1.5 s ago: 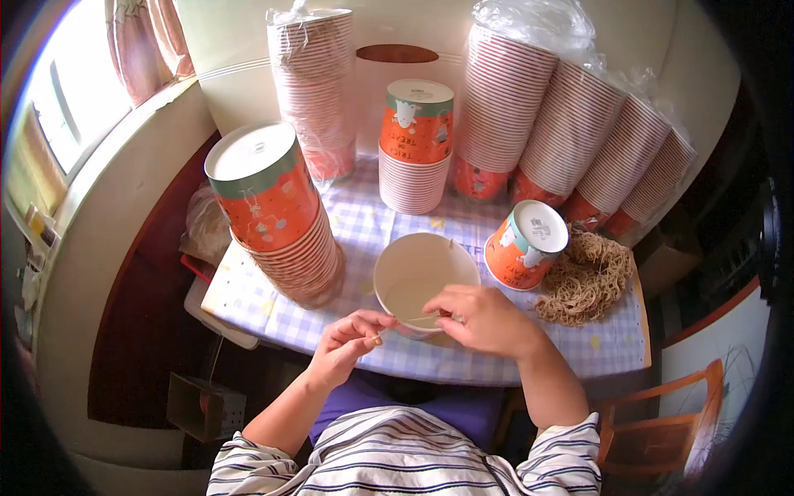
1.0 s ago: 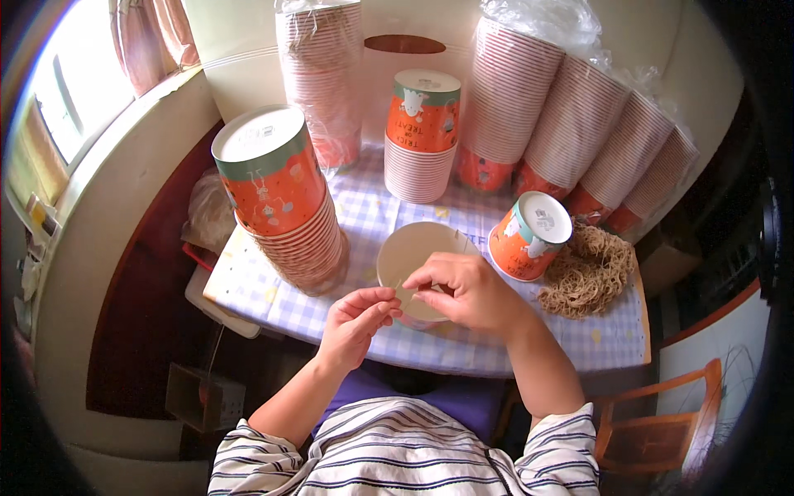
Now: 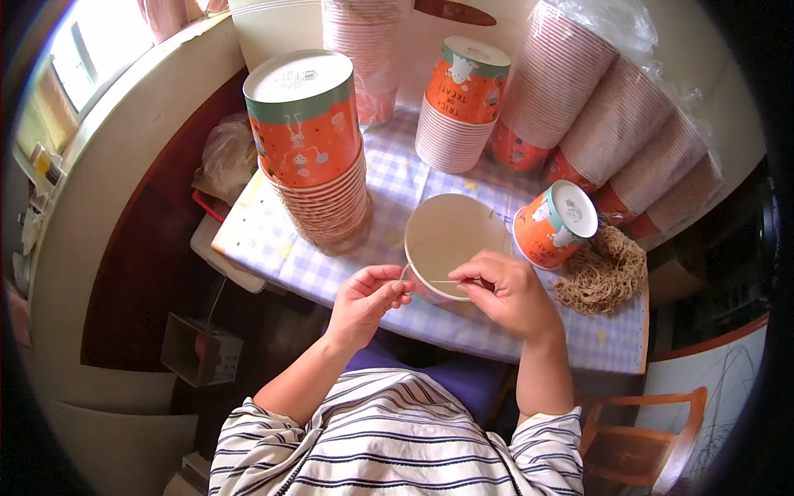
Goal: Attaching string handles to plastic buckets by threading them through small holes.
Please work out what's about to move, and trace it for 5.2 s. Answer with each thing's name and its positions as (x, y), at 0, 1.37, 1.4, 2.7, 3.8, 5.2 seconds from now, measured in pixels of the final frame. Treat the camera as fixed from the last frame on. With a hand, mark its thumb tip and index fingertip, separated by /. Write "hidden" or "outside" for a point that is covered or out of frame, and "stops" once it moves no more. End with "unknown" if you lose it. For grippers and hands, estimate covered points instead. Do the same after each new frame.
piece of tan twine: (437, 281) (423, 286) (422, 287) (418, 277) (424, 283) (422, 275)
left hand: (394, 283)/(399, 269) (409, 285)/(412, 281) (409, 287)/(412, 282) (409, 299)/(407, 295) (414, 301)/(412, 299) (410, 311)/(407, 308)
right hand: (468, 283)/(460, 276) (438, 299)/(435, 290) (438, 301)/(437, 293) (426, 303)/(420, 299) (435, 298)/(426, 294) (428, 296)/(415, 296)

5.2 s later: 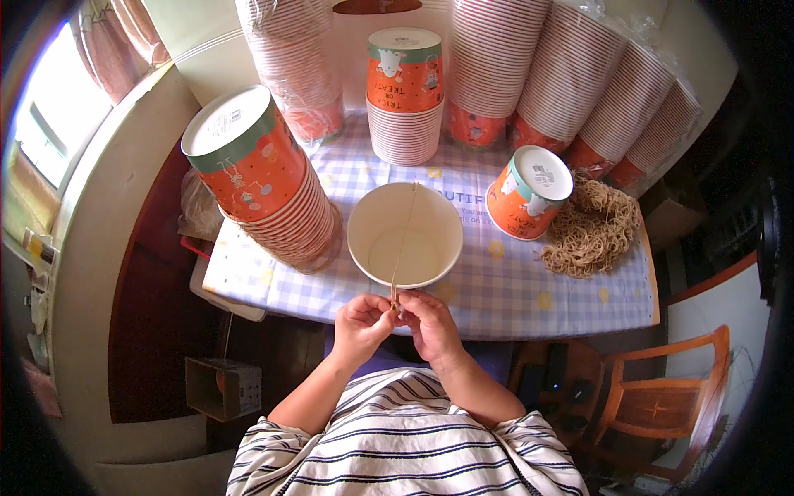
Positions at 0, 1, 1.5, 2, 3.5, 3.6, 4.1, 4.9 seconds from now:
left hand: (392, 313)/(389, 310) (387, 306)/(384, 287) (392, 302)/(391, 298) (391, 304)/(389, 296) (387, 307)/(387, 296) (386, 308)/(386, 297) (388, 306)/(386, 298) (380, 304)/(380, 301)

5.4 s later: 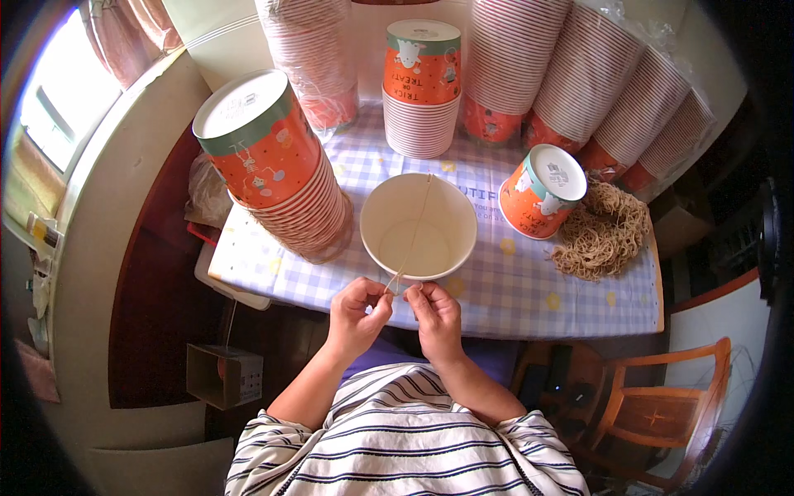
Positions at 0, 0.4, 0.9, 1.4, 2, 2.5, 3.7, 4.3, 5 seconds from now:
open paper bucket with white interior: (418, 227) (418, 227) (418, 227) (411, 227) (400, 225) (397, 226) (400, 220) stops
piece of tan twine: (399, 274) (400, 275) (398, 276) (378, 271) (364, 268) (391, 272) (402, 268) stops
left hand: (389, 297)/(386, 299) (390, 300)/(390, 303) (389, 301)/(389, 308) (373, 286)/(375, 292) (373, 294)/(370, 291) (379, 291)/(377, 287) (400, 277)/(406, 279) (398, 273)/(403, 276) (398, 268)/(401, 274)
right hand: (411, 291)/(407, 293) (412, 288)/(404, 292) (394, 306)/(393, 298) (404, 294)/(403, 291) (412, 286)/(408, 283) (415, 290)/(410, 286) (406, 298)/(403, 298) stops

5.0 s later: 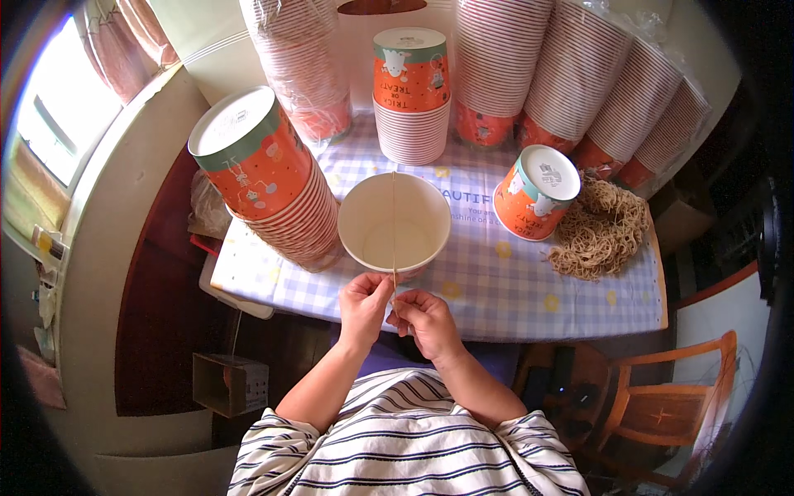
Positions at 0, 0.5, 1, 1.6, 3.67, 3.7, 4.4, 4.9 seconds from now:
piece of tan twine: (395, 270) (393, 269) (395, 264) (419, 267) (395, 277) stops
left hand: (392, 274)/(395, 280) (393, 271)/(396, 278) (385, 276)/(383, 262) (391, 278)/(396, 266) stops
right hand: (396, 301)/(394, 300) (397, 300)/(393, 301) (400, 301)/(396, 300) (443, 269)/(441, 268) (398, 284)/(406, 278) stops

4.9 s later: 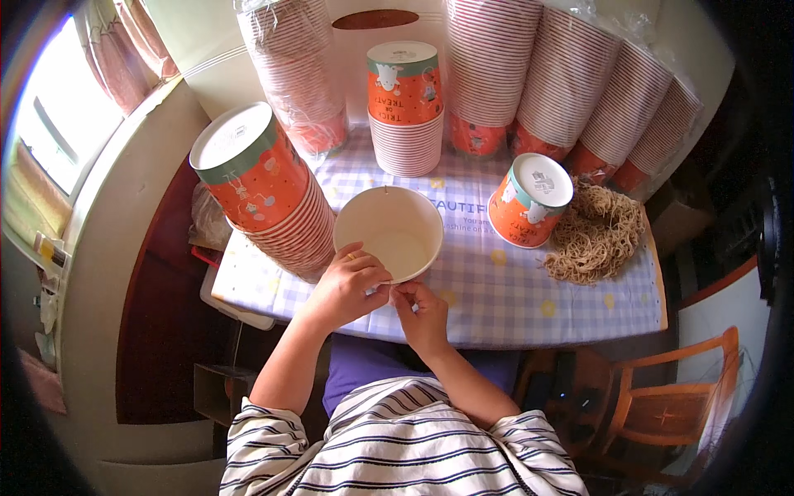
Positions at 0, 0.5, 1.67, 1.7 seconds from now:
open paper bucket with white interior: (388, 236) (397, 241) (405, 239) (404, 239)
piece of tan twine: (393, 286) (432, 282) (415, 287) (414, 288)
left hand: (384, 287)/(388, 279) (366, 288)/(375, 284) (412, 294)/(421, 279) (415, 294)/(422, 280)
right hand: (393, 293)/(397, 290) (458, 270)/(458, 271) (418, 294)/(427, 287) (417, 293)/(426, 286)

